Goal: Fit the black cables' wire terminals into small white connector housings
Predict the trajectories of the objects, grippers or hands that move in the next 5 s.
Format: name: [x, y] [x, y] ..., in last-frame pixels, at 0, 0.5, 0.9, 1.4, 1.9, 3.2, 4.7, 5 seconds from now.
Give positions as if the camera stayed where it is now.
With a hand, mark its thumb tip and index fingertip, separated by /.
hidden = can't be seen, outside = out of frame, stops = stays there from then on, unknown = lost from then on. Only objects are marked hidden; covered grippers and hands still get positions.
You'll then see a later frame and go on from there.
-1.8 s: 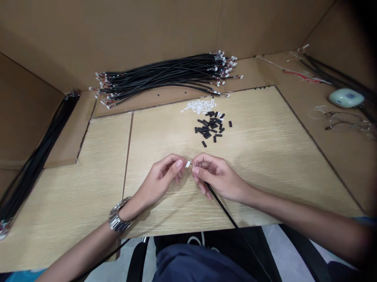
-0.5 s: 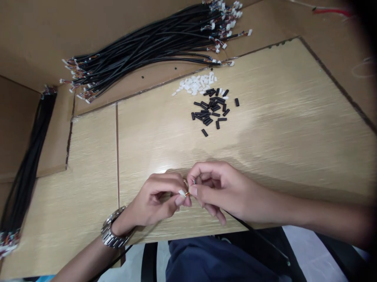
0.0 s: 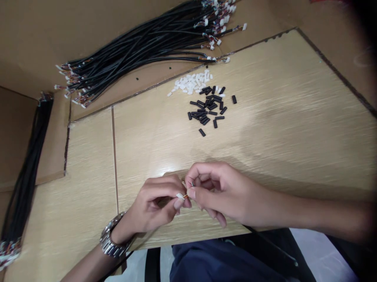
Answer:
black cable with colored wires: [249, 229] [253, 234] [247, 231] [247, 234] [248, 234] [228, 219] [230, 222] [237, 228]
small white connector housing: [180, 196] [183, 197] [182, 192] [182, 191] [183, 191] [182, 182] [181, 189] [181, 195]
left hand: [186, 200]/[187, 212] [187, 201]/[189, 209] [184, 199]/[185, 209] [185, 197]/[188, 204] [186, 197]/[189, 203] [185, 185]/[186, 182] [181, 193]/[184, 188] [181, 198]/[185, 194]
right hand: [186, 196]/[191, 197] [188, 197]/[192, 199] [187, 192]/[191, 198] [188, 190]/[190, 193] [188, 190]/[190, 195] [186, 180]/[190, 184] [179, 188]/[185, 188] [180, 188]/[185, 193]

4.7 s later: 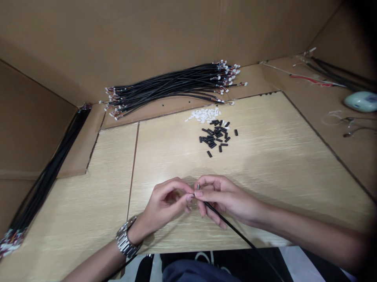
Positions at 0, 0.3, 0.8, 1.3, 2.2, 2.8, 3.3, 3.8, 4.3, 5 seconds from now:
black cable with colored wires: [230, 225] [236, 229] [244, 240] [248, 244] [241, 233] [234, 227] [232, 225] [232, 228] stops
small white connector housing: [192, 195] [192, 199] [191, 196] [192, 192] [192, 192] [192, 189] [192, 189] [191, 191] [194, 188] [195, 187]
left hand: [192, 198]/[194, 195] [191, 202]/[196, 198] [193, 196]/[192, 196] [193, 194]/[192, 194] [193, 196]/[195, 192] [192, 194]/[193, 191] [192, 193]/[194, 190] [195, 197]/[195, 191] [195, 191]/[194, 191] [195, 190]/[195, 188]
right hand: [193, 192]/[196, 195] [194, 192]/[196, 198] [192, 200]/[194, 197] [196, 200]/[194, 199] [196, 193]/[199, 196] [196, 188]/[197, 186] [198, 186]/[197, 183] [198, 190]/[197, 187] [197, 188]/[200, 193] [196, 189]/[200, 192]

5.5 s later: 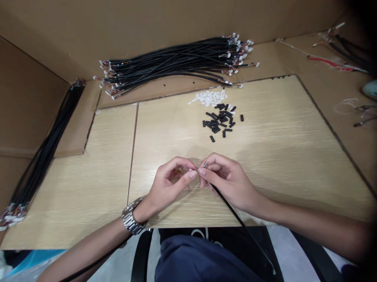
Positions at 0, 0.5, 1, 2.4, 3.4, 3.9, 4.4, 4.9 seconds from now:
black cable with colored wires: [230, 208] [231, 209] [230, 209] [240, 215] [237, 209] [240, 212] [240, 211] [242, 214]
left hand: [196, 173]/[196, 170] [196, 173]/[196, 171] [196, 173]/[197, 168] [194, 173]/[196, 171] [198, 176]/[198, 165] [199, 176]/[200, 171] [197, 177]/[199, 169] [197, 176]/[196, 181]
right hand: [197, 173]/[203, 174] [197, 172]/[202, 173] [198, 172]/[201, 177] [198, 172]/[196, 172] [202, 169]/[203, 176] [206, 174]/[205, 178] [202, 171]/[202, 173] [204, 174]/[202, 178]

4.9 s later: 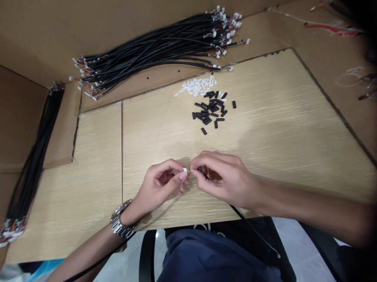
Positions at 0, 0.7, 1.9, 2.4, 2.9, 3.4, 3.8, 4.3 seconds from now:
black cable with colored wires: [237, 211] [235, 214] [233, 215] [232, 215] [221, 207] [219, 205] stops
left hand: [188, 175]/[187, 180] [183, 177]/[182, 181] [183, 178]/[183, 183] [186, 179]/[184, 186] [184, 174]/[181, 179] [183, 176]/[185, 173] [181, 183]/[182, 180] [179, 177]/[181, 176]
right hand: [194, 173]/[193, 177] [197, 178]/[193, 182] [198, 183]/[193, 187] [195, 185]/[191, 187] [187, 175]/[187, 161] [185, 173]/[190, 172] [184, 179]/[188, 165] [185, 173]/[189, 165]

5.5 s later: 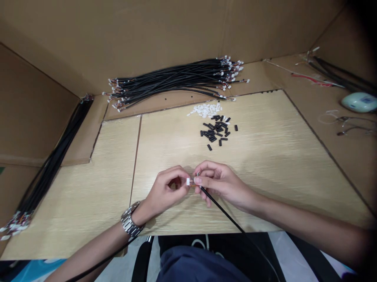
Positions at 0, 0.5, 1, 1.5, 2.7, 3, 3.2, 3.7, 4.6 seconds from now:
black cable with colored wires: [223, 210] [224, 210] [223, 213] [226, 215] [234, 221] [235, 222] [235, 222] [236, 225] [239, 229]
small white connector housing: [188, 182] [188, 181] [190, 180] [192, 177] [193, 181] [194, 183] [194, 183] [192, 186] [193, 195]
left hand: [190, 183]/[192, 185] [186, 182]/[190, 170] [191, 180]/[193, 177] [191, 179]/[193, 177] [194, 184]/[195, 188] [193, 184]/[195, 189] [193, 186]/[195, 189] [191, 190]/[192, 192] [194, 194]/[192, 203]
right hand: [195, 181]/[195, 178] [194, 181]/[198, 176] [193, 184]/[193, 184] [196, 180]/[195, 182] [201, 185]/[201, 185] [201, 187]/[201, 187] [201, 186]/[201, 187] [200, 188]/[201, 189] [205, 194]/[196, 196]

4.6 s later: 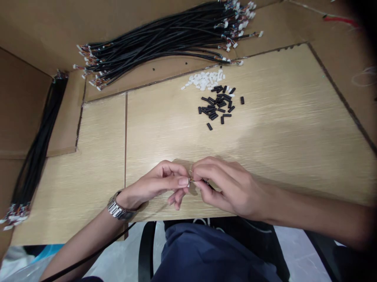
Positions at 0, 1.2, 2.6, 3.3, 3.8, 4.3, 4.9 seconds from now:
black cable with colored wires: [243, 220] [241, 220] [238, 214] [231, 212] [230, 210] [224, 207] [225, 207]
small white connector housing: [188, 183] [187, 182] [189, 174] [188, 169] stops
left hand: [189, 183]/[187, 192] [185, 183]/[190, 187] [189, 181]/[192, 171] [190, 173]/[187, 172] [190, 171]/[187, 170] [189, 169]/[186, 172] [189, 169]/[188, 169]
right hand: [202, 181]/[191, 184] [200, 179]/[197, 184] [197, 174]/[192, 175] [197, 176]/[192, 175] [196, 172]/[193, 173] [195, 175]/[195, 177] [195, 173]/[195, 176]

